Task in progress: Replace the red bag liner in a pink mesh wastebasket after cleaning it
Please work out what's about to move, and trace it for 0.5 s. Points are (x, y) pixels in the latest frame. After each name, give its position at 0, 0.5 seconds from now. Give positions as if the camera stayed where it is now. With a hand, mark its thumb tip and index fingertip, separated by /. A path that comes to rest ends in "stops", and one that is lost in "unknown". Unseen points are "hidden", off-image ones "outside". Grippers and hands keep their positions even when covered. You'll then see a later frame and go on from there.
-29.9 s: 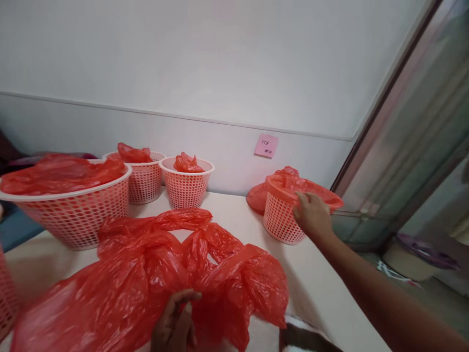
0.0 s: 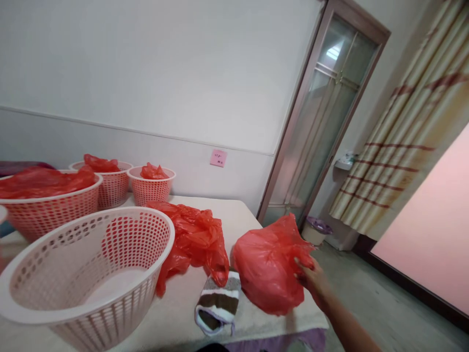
right hand: (294, 259)/(296, 260) (265, 322)/(258, 318)

